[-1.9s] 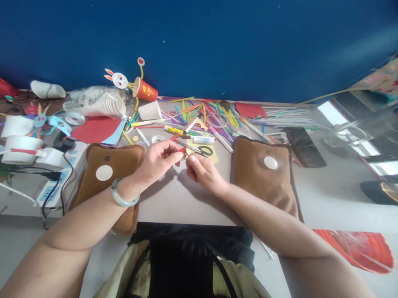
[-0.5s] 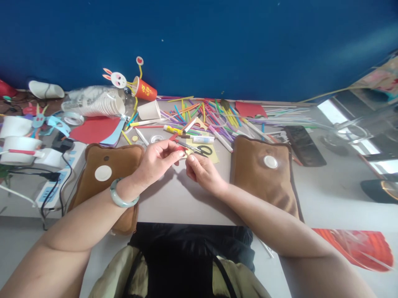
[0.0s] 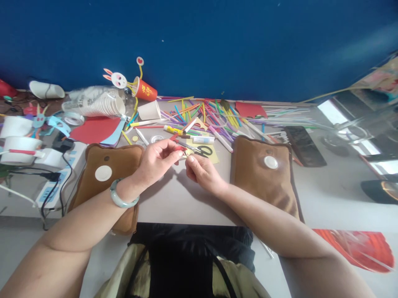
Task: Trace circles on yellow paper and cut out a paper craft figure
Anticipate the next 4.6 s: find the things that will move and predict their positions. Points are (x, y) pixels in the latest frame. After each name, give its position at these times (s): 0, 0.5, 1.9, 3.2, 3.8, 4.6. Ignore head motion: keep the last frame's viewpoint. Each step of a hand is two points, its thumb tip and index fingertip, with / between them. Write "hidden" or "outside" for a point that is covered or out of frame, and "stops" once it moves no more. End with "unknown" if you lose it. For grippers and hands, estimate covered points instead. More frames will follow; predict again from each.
small black thread snips: (188, 156) (188, 156) (189, 156) (188, 156) (193, 150) (204, 146)
left hand: (184, 151)/(180, 155) (185, 156)/(181, 158) (185, 154)/(182, 156) (185, 155)/(181, 158) (188, 155)/(182, 160) (185, 152)/(181, 147)
right hand: (188, 154)/(192, 174) (187, 154)/(191, 174) (189, 155)/(192, 173) (189, 154)/(192, 173) (194, 149)/(193, 166) (191, 150)/(194, 155)

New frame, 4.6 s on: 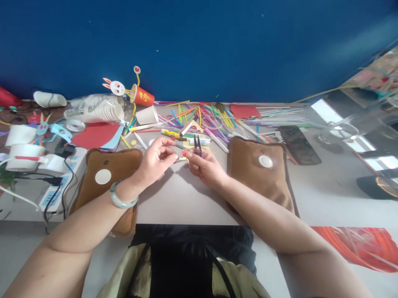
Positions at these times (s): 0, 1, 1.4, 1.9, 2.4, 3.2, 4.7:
small black thread snips: (198, 147) (182, 152) (200, 141) (204, 139) (202, 141) (198, 142) (188, 150)
small red paper circle: (185, 153) (177, 150) (171, 143) (175, 143) (179, 143) (186, 150) (184, 148)
left hand: (181, 153)/(177, 149) (177, 149)/(176, 154) (170, 141)/(169, 145) (161, 121)/(160, 125) (182, 142)/(178, 145) (186, 147)/(186, 152) (186, 148)/(184, 155)
right hand: (186, 152)/(190, 156) (183, 152)/(184, 166) (201, 140)/(192, 148) (204, 136)/(195, 146) unknown

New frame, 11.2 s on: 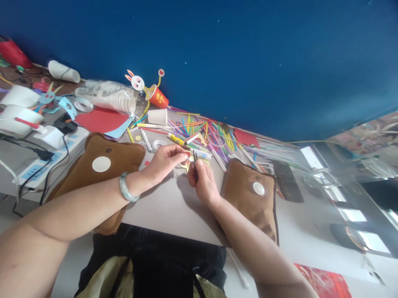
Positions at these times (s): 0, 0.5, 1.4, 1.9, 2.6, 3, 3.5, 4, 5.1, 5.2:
small black thread snips: (195, 157) (190, 160) (190, 159) (201, 158) (205, 158) (205, 159) (203, 159) (193, 158) (203, 157) (204, 159)
right hand: (198, 157)/(192, 174) (194, 159)/(190, 177) (192, 160)/(192, 178) (196, 159)/(194, 170) (193, 160)/(196, 165) (192, 161)/(195, 165) (191, 160)/(192, 165) (197, 158)/(191, 175) (197, 158)/(193, 168) (193, 160)/(193, 167)

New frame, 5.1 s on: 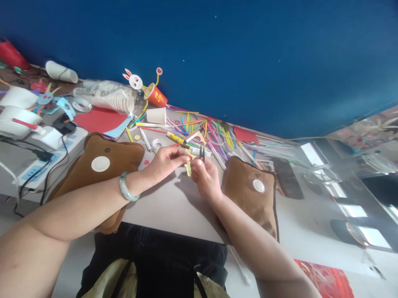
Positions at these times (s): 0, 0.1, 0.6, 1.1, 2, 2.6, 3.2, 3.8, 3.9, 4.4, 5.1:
small black thread snips: (202, 155) (203, 157) (205, 156) (194, 159) (189, 161) (193, 155) (190, 155) (191, 154) (191, 153) (191, 155) (193, 158)
small red paper circle: (190, 158) (190, 159) (191, 158) (188, 155) (186, 155) (169, 143) (150, 153) (146, 156) (146, 156) (146, 157) (151, 155)
left hand: (192, 157)/(190, 160) (191, 158)/(191, 160) (192, 157)/(191, 161) (189, 155)/(186, 160) (186, 157)/(185, 160) (171, 144)/(167, 147) (146, 159)/(145, 157) (148, 153)/(146, 155) (148, 157)/(146, 158) (145, 161)/(144, 160) (145, 159)/(145, 162)
right hand: (196, 156)/(193, 167) (192, 158)/(193, 165) (193, 157)/(195, 162) (197, 155)/(187, 166) (191, 157)/(188, 172) (195, 153)/(190, 166) (192, 155)/(189, 167) (192, 155)/(189, 167) (192, 155)/(189, 166) (192, 156)/(188, 167) (187, 161)/(190, 169)

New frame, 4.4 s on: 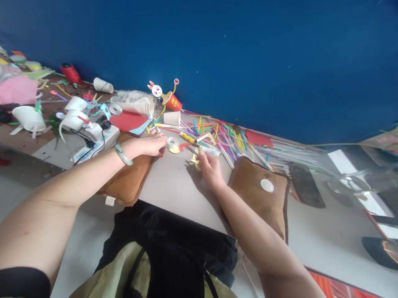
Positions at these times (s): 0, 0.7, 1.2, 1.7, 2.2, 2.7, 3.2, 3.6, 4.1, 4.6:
small black thread snips: (200, 150) (202, 153) (205, 154) (210, 153) (208, 151) (207, 151) (206, 151) (204, 152) (200, 152) (199, 151)
small red paper circle: (162, 151) (166, 150) (196, 153) (193, 143) (197, 148) (196, 153) (197, 154) (196, 147) stops
left hand: (160, 154)/(159, 153) (161, 152)/(160, 155) (197, 153)/(196, 153) (194, 144)/(194, 144) (196, 149)/(198, 148) (196, 154)/(193, 156) (197, 156)/(194, 158) (196, 147)/(197, 148) stops
right hand: (200, 150)/(197, 161) (196, 155)/(199, 163) (196, 156)/(196, 158) (201, 153)/(201, 157) (199, 151)/(199, 157) (198, 152)/(200, 159) (198, 151)/(200, 160) (208, 146)/(198, 157) (202, 148)/(195, 161) (202, 149)/(196, 161)

